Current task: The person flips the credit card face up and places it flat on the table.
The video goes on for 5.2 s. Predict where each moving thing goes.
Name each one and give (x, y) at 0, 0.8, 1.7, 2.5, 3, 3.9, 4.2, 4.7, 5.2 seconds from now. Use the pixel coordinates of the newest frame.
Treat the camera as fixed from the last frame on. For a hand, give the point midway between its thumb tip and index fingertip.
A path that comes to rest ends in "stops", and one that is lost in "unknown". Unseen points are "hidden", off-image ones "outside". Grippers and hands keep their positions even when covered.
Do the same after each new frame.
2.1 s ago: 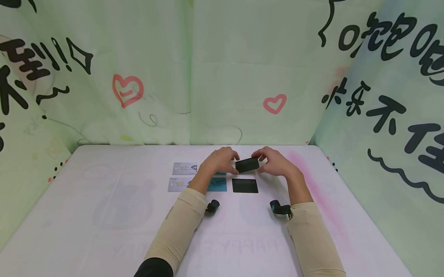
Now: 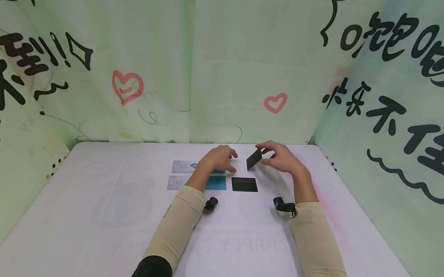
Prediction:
black credit card: (254, 159) (257, 160) (254, 160) (253, 161) (251, 160) (250, 159) (248, 161) (246, 162) (245, 163)
right hand: (263, 153) (264, 153) (258, 155) (257, 158) (256, 160) (255, 162) (254, 164) stops

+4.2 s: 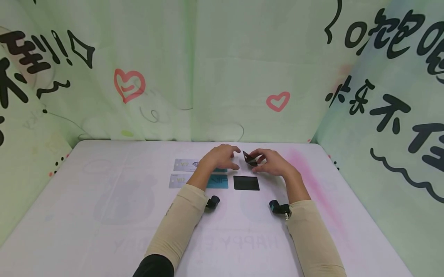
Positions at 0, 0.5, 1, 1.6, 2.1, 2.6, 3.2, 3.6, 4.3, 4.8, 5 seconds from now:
black credit card: (250, 159) (248, 161) (246, 162) (245, 163) (244, 163) stops

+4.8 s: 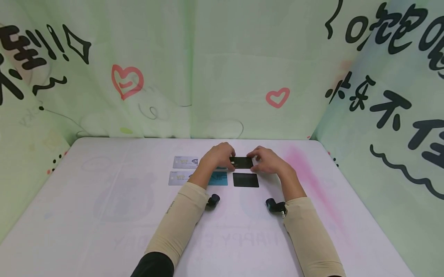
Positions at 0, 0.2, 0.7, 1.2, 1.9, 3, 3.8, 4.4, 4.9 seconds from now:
left hand: (241, 162) (241, 162) (241, 161) (241, 161) (241, 165) (244, 175) (244, 178) stops
right hand: (255, 162) (255, 162) (255, 161) (256, 161) (258, 166) (259, 176) (260, 180) stops

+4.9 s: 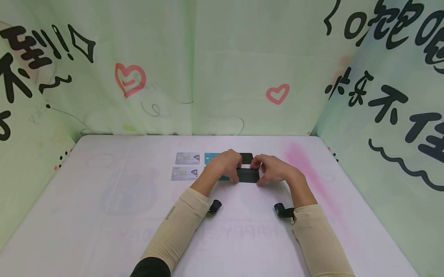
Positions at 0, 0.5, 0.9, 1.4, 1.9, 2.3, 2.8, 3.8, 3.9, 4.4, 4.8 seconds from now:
black VIP card: (248, 175) (248, 174) (248, 174) (249, 172) (253, 170) (256, 170) (260, 169) (265, 165) (265, 165) (262, 165) (261, 165)
left hand: (244, 175) (245, 174) (245, 173) (247, 172) (245, 169) (242, 168) (240, 167) stops
right hand: (260, 175) (261, 174) (261, 173) (263, 171) (267, 169) (269, 166) (272, 164) (274, 159) (273, 159) (267, 159) (266, 160)

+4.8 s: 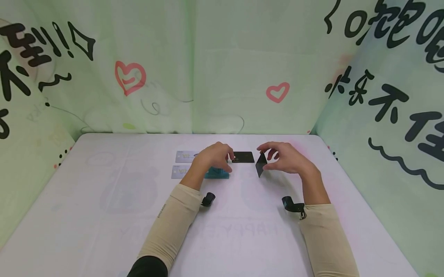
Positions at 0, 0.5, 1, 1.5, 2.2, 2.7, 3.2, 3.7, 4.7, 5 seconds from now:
black VIP card: (261, 164) (260, 164) (258, 164) (257, 164) (254, 164) (252, 164) (251, 165) (250, 167) (247, 168) (246, 169)
right hand: (265, 158) (263, 159) (261, 162) (260, 164) (258, 167) stops

